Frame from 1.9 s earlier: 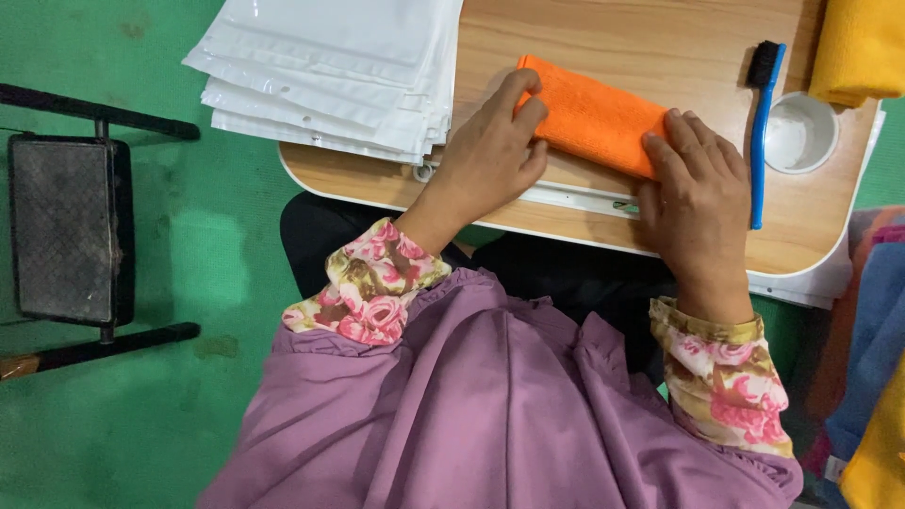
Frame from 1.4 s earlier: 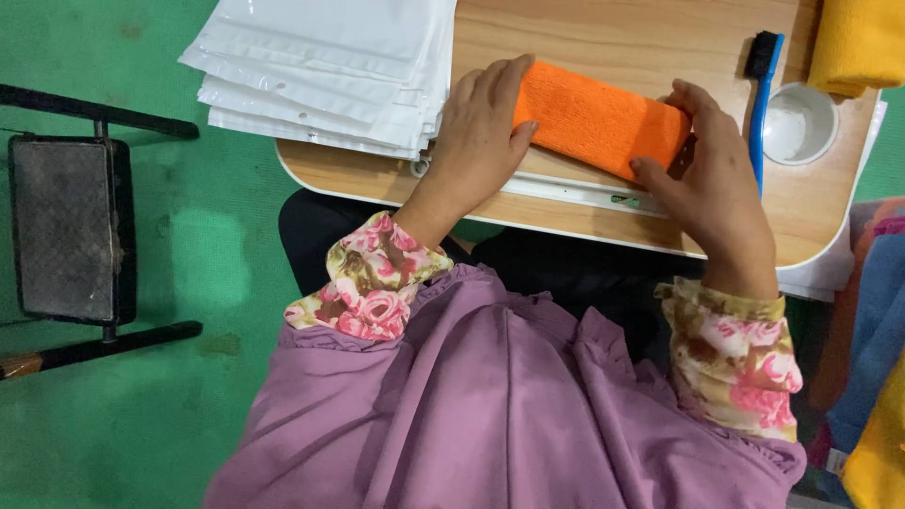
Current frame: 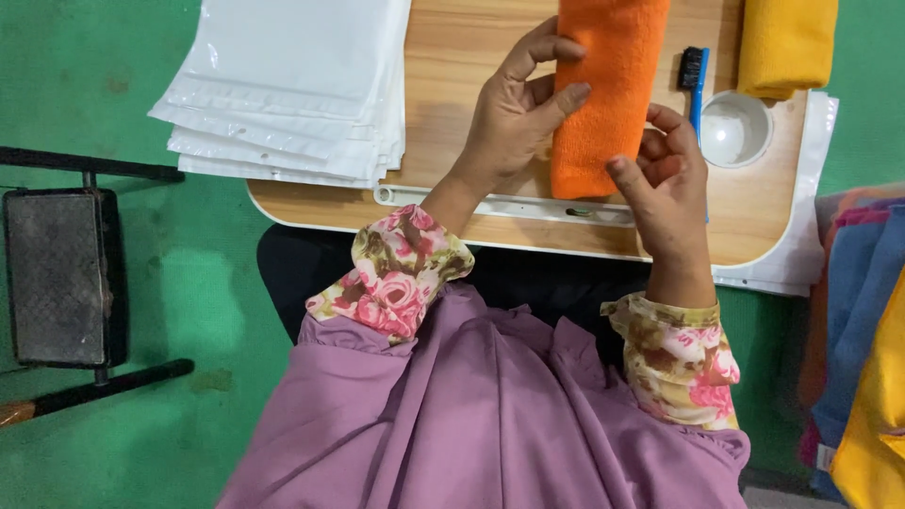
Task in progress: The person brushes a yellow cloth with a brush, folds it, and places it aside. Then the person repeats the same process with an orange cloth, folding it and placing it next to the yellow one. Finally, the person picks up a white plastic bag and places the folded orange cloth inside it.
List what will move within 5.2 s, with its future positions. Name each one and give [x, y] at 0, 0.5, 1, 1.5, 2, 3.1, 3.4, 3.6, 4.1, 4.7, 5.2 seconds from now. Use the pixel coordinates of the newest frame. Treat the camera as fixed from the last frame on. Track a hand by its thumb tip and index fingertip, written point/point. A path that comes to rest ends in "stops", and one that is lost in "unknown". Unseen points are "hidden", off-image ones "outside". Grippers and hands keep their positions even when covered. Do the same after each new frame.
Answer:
folded orange cloth: [608, 82] [596, 76] [597, 74] [663, 127] [610, 40] [712, 15] [710, 13] outside stops
blue brush with black bristles: [696, 117] [696, 117] [669, 150] [669, 149] [669, 148] [739, 173] [738, 179] stops
white plastic zip bag: [286, 34] [286, 34] [286, 34] [286, 34] [286, 34] [286, 34] [286, 34] [286, 34] [286, 34] [291, 23] outside
left hand: [586, 88]/[580, 58] [574, 125]/[574, 39] [557, 131]/[568, 55] [568, 187]/[627, 134] [566, 92]/[594, 5] [713, 51]/outside [673, 55]/outside [608, 92]/[628, 23] [383, 116]/[345, 68] [361, 120]/[345, 88] [335, 70]/[344, 73]
right hand: [611, 156]/[640, 112] [628, 145]/[646, 118] [685, 172]/[674, 148] [692, 82]/[757, 33] [670, 169]/[687, 132] [754, 184]/[776, 161] [713, 115]/[709, 91] [651, 81]/[642, 48] [411, 73]/[409, 11] [407, 92]/[406, 45] [470, 34]/[470, 17]

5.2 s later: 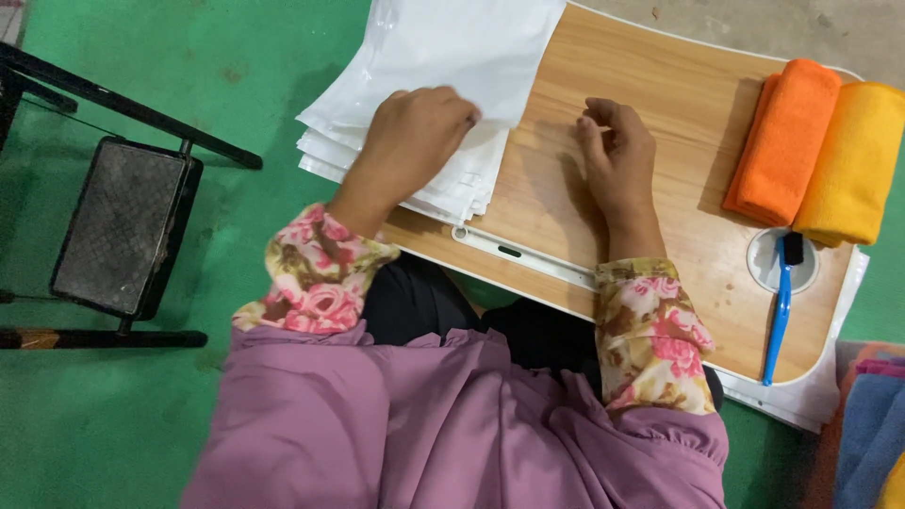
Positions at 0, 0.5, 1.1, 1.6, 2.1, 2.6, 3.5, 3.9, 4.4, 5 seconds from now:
white plastic zip bag: [460, 40] [509, 67] [602, 44] [629, 37] [633, 64] [625, 70] [642, 71] [641, 73] [634, 71] [642, 73]
white plastic zip bag: [371, 73] [416, 71] [457, 74] [431, 66] [435, 79] stops
left hand: [471, 119]/[475, 123] [557, 171]/[555, 127] [438, 135]/[422, 85] [365, 127]/[405, 85] [575, 158]/[623, 131] [578, 150]/[598, 143] [644, 132]/[635, 119] [629, 117]/[631, 106] [618, 128]/[641, 107] [618, 124]/[651, 91]
right hand: [585, 119]/[588, 105] [586, 124]/[606, 89] [650, 107]/[662, 99] [670, 106]/[693, 89] [697, 112]/[711, 94] [722, 101]/[748, 87] [686, 95]/[704, 105] [684, 94]/[703, 99] [684, 106]/[705, 104] [680, 107]/[677, 96]

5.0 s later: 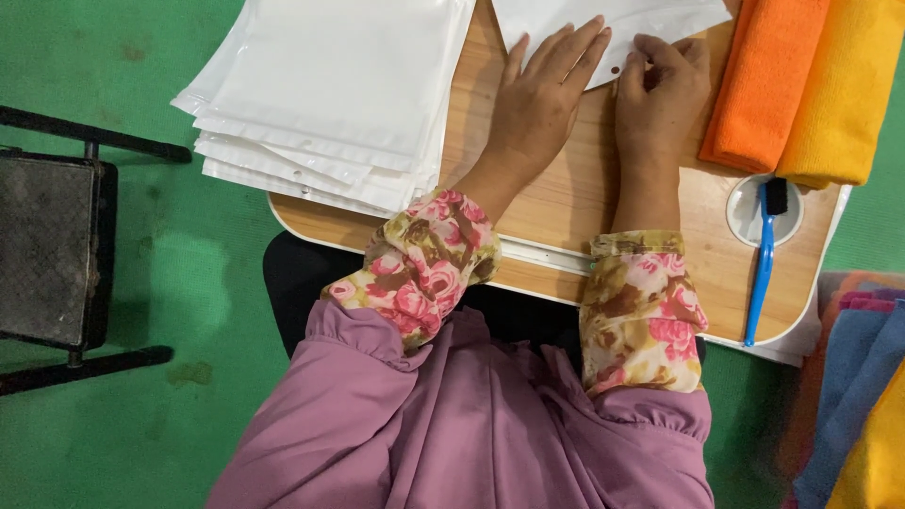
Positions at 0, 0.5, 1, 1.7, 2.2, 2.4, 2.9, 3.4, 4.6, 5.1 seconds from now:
folded orange cloth: [765, 78] [765, 78] [765, 78] [778, 79] [772, 75] [790, 39] [611, 90] [582, 104] [721, 92] [724, 95]
white plastic zip bag: [594, 11] [589, 13] [604, 17] [602, 22] [598, 30] [592, 33] [525, 36] [525, 36] [585, 34] [597, 40]
left hand: [572, 78]/[605, 35] [571, 82]/[614, 27] [584, 89]/[626, 38] [560, 86]/[611, 57] [595, 119]/[594, 102] [613, 127]/[587, 110] [579, 61]/[568, 6] [568, 50]/[563, 14] [575, 96]/[582, 87] [565, 96]/[566, 92]
right hand: [640, 51]/[637, 37] [617, 66]/[620, 60] [604, 77]/[622, 38] [738, 97]/[758, 63] [744, 90]/[757, 56] [792, 81]/[828, 14] [648, 101]/[647, 38] [609, 107]/[611, 85] [807, 32]/[798, 31] [811, 36]/[805, 15]

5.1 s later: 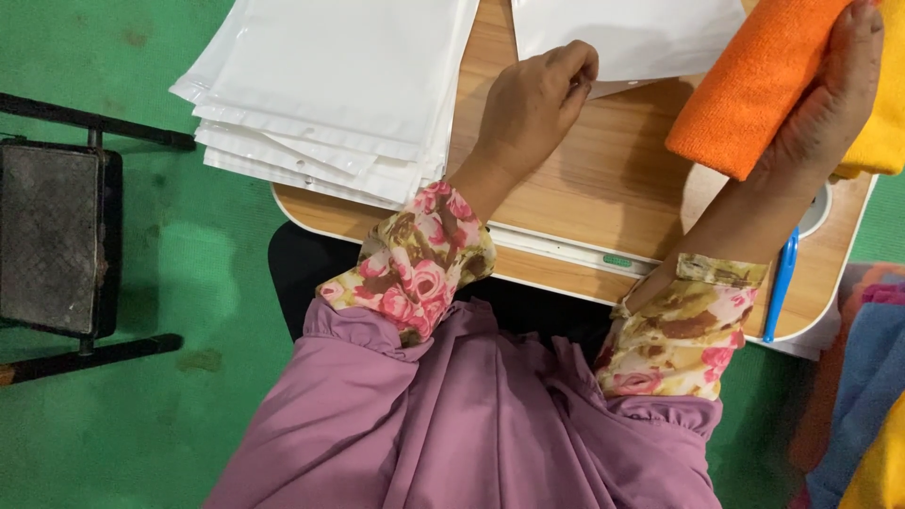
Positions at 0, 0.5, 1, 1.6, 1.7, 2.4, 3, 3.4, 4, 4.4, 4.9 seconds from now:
folded orange cloth: [756, 79] [643, 130] [624, 132] [629, 142] [630, 145] [651, 139] [652, 120] [648, 87] [621, 61] [614, 52] [607, 9]
white plastic zip bag: [619, 20] [629, 8] [610, 11] [634, 13] [636, 14] [625, 7] outside outside outside outside outside
left hand: [583, 81]/[585, 77] [578, 73]/[577, 56] [565, 77]/[579, 48] [571, 81]/[589, 53] [573, 79]/[584, 49] [559, 75]/[582, 65] [591, 75]/[644, 34] [606, 82]/[654, 39] [617, 93]/[655, 40] [614, 86]/[655, 39] [616, 95]/[669, 62]
right hand: [858, 13]/outside [667, 106]/[667, 81] [636, 109]/[635, 87] [634, 109]/[632, 92] [633, 111]/[632, 99] [663, 99]/[657, 98] [668, 76]/[683, 68] [673, 71]/[691, 57] [626, 125]/[640, 53] [650, 85]/[649, 70] [651, 62]/[659, 8]

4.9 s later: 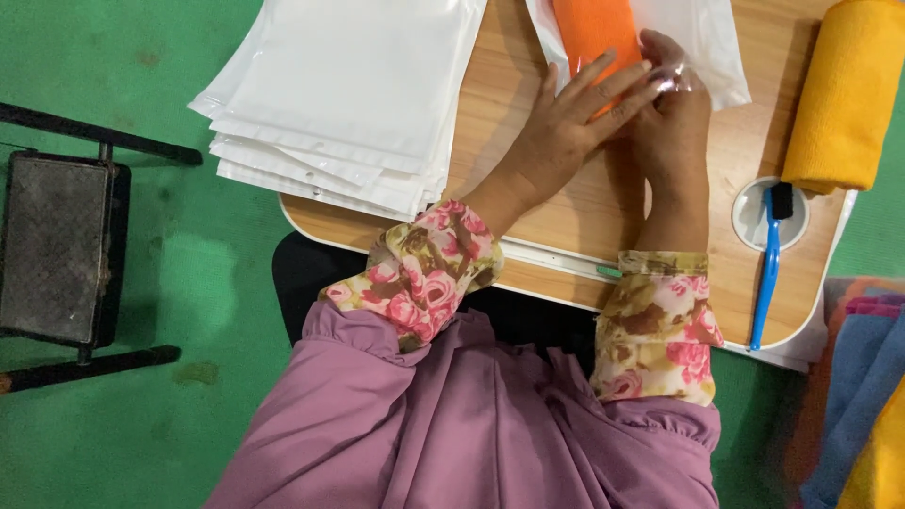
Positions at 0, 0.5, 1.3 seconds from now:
white plastic zip bag: [633, 28] [632, 34] [629, 46]
left hand: [606, 114]/[654, 85] [612, 124]/[669, 96] [633, 121]/[691, 108]

